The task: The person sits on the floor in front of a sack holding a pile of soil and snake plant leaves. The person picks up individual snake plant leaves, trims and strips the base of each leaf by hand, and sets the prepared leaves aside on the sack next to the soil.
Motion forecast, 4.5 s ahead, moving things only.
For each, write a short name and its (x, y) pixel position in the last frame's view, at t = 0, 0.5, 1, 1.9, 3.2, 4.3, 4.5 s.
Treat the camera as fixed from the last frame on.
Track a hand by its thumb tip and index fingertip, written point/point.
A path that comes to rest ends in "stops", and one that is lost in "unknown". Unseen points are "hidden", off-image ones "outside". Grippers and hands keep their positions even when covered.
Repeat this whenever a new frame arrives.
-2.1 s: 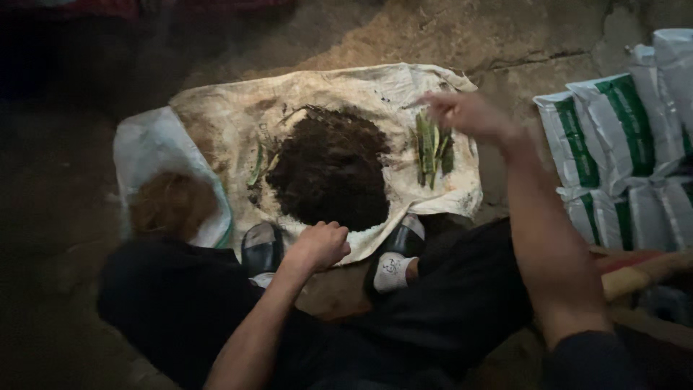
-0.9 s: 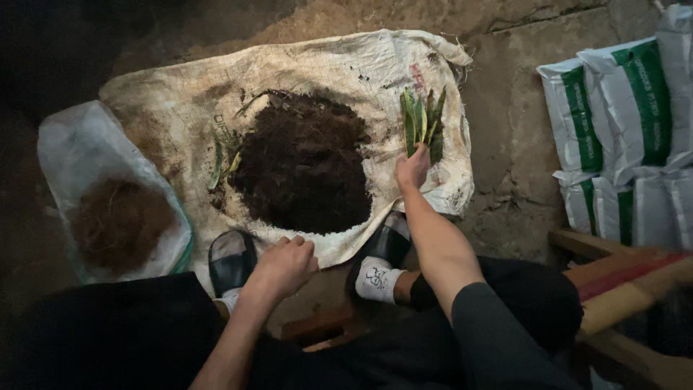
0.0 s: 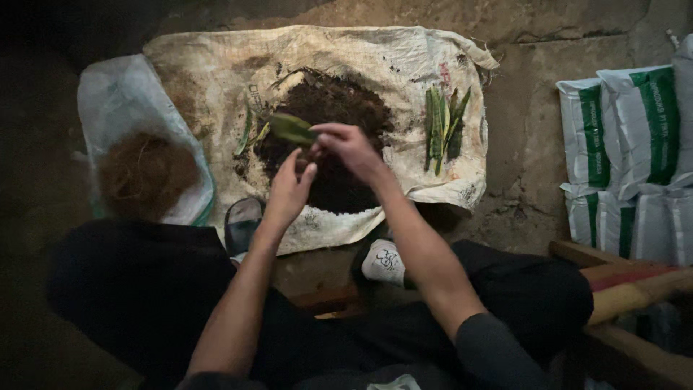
broad yellow-edged snake plant leaf: (292, 129) (227, 172) (187, 137) (169, 142) (138, 165) (149, 173) (147, 181)
left hand: (317, 159)/(304, 144) (286, 158)/(291, 153) (269, 153)/(275, 152) (289, 158)/(290, 147) (307, 153)/(310, 145) (303, 156)/(303, 144) (303, 157)/(301, 145)
right hand: (316, 135)/(306, 126) (281, 163)/(278, 161) (335, 157)/(335, 134) (331, 159)/(332, 142) (367, 144)/(350, 135) (323, 160)/(309, 144) (326, 166)/(310, 144)

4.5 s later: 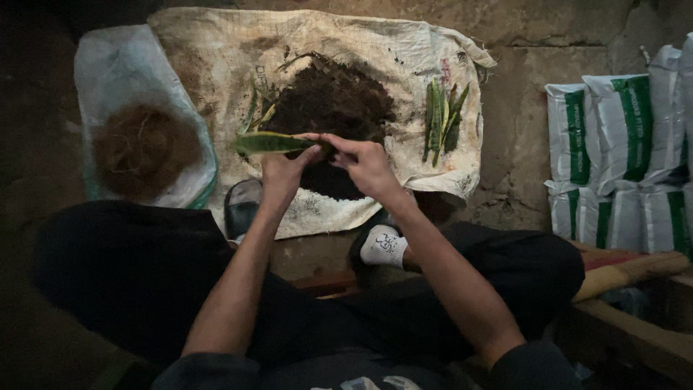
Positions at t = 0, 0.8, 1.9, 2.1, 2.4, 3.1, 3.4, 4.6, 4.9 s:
broad yellow-edged snake plant leaf: (274, 142) (286, 140) (292, 123) (298, 121) (291, 120) (284, 119) stops
right hand: (338, 157)/(324, 135) (331, 156)/(328, 135) (328, 162)/(326, 145) (328, 162)/(330, 154) (326, 159)/(328, 143) (331, 147)/(323, 139) (330, 148)/(326, 138) (331, 155)/(333, 141) (328, 152)/(332, 136)

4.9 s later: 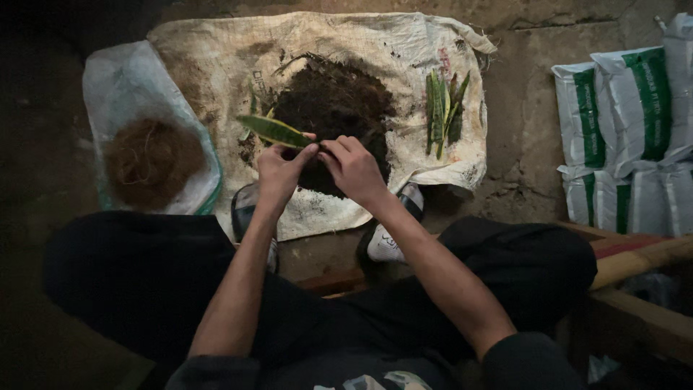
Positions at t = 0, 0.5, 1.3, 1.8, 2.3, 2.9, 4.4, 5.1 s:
right hand: (321, 156)/(324, 140) (325, 153)/(326, 146) (321, 157)/(324, 144) (324, 157)/(324, 137) (328, 156)/(328, 138) (323, 159)/(321, 133) (336, 155)/(325, 139) (331, 161)/(327, 142)

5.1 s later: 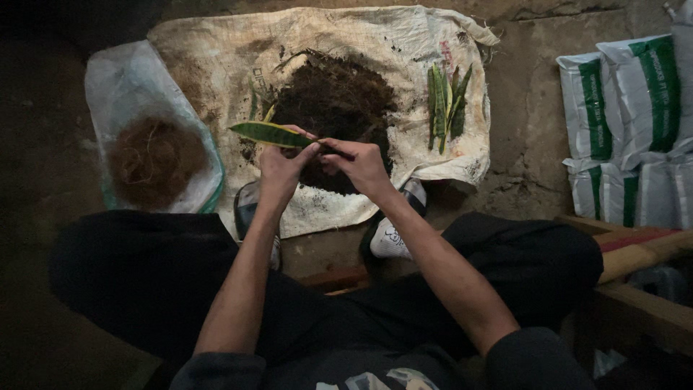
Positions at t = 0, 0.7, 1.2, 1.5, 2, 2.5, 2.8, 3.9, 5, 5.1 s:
broad yellow-edged snake plant leaf: (272, 134) (281, 127) (272, 127) (282, 132) (280, 136) (285, 135) (278, 134) (289, 142) (280, 120) (287, 123)
left hand: (316, 147)/(306, 134) (321, 150)/(310, 135) (316, 143)/(303, 132) (317, 142)/(302, 132) (322, 150)/(312, 138) (323, 147)/(315, 134) (317, 145)/(311, 140) (326, 151)/(319, 145) (319, 143)/(311, 137) (321, 144)/(313, 135)

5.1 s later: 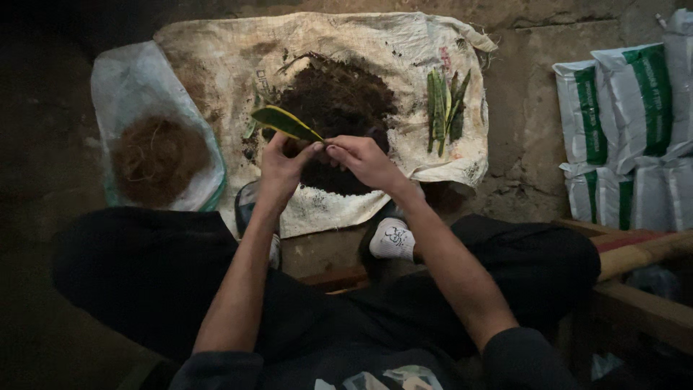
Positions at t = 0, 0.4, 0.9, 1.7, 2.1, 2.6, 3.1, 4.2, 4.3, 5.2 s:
broad yellow-edged snake plant leaf: (286, 122) (277, 135) (281, 135) (268, 119) (275, 112) (234, 106) (355, 124) (422, 98) stops
pointed yellow-edged snake plant leaf: (459, 94) (459, 94) (459, 94) (459, 94) (459, 94) (459, 94) (459, 94) (464, 101) (458, 110) (468, 95)
left hand: (319, 144)/(312, 135) (318, 141)/(313, 133) (320, 149)/(315, 147) (309, 140)/(302, 133) (312, 141)/(301, 126) (279, 122)/(272, 120) (348, 153)/(346, 133) (325, 196)/(326, 190) stops
right hand: (331, 151)/(322, 148) (324, 149)/(325, 133) (326, 155)/(327, 140) (342, 140)/(335, 125) (323, 157)/(323, 140) (333, 157)/(340, 153) (361, 146)/(357, 142) (454, 119)/(459, 119) (459, 120)/(463, 119) (418, 149)/(429, 130)

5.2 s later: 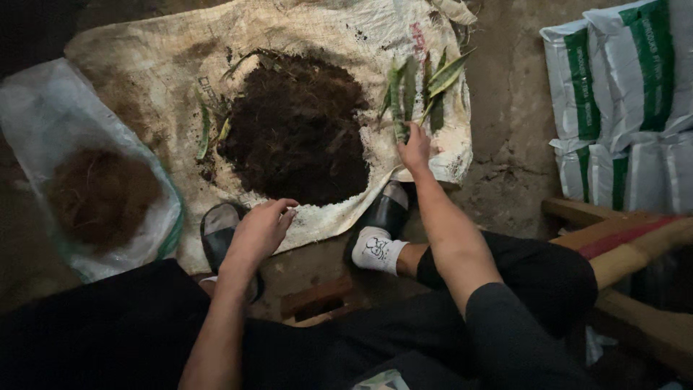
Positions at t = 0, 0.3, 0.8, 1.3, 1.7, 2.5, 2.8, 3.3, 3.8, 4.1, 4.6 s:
narrow folded snake plant leaf: (424, 113) (424, 113) (416, 114) (317, 90) (241, 182) (207, 157) (202, 162) (204, 164) (207, 163) (215, 161) (209, 158)
left hand: (294, 214)/(294, 204) (294, 214)/(295, 205) (294, 213)/(295, 205) (293, 189)/(289, 173) (254, 176)/(227, 155) (246, 174)/(256, 169) (251, 169)/(255, 164) (258, 161)/(263, 156) stops
right hand: (395, 136)/(404, 113) (403, 134)/(424, 116) (398, 140)/(418, 126) (334, 95)/(336, 80) (306, 142)/(295, 135) (342, 150)/(327, 131) (326, 140)/(328, 127) (341, 127)/(340, 121) (346, 136)/(317, 121) (344, 124)/(320, 112) (331, 116)/(307, 114)

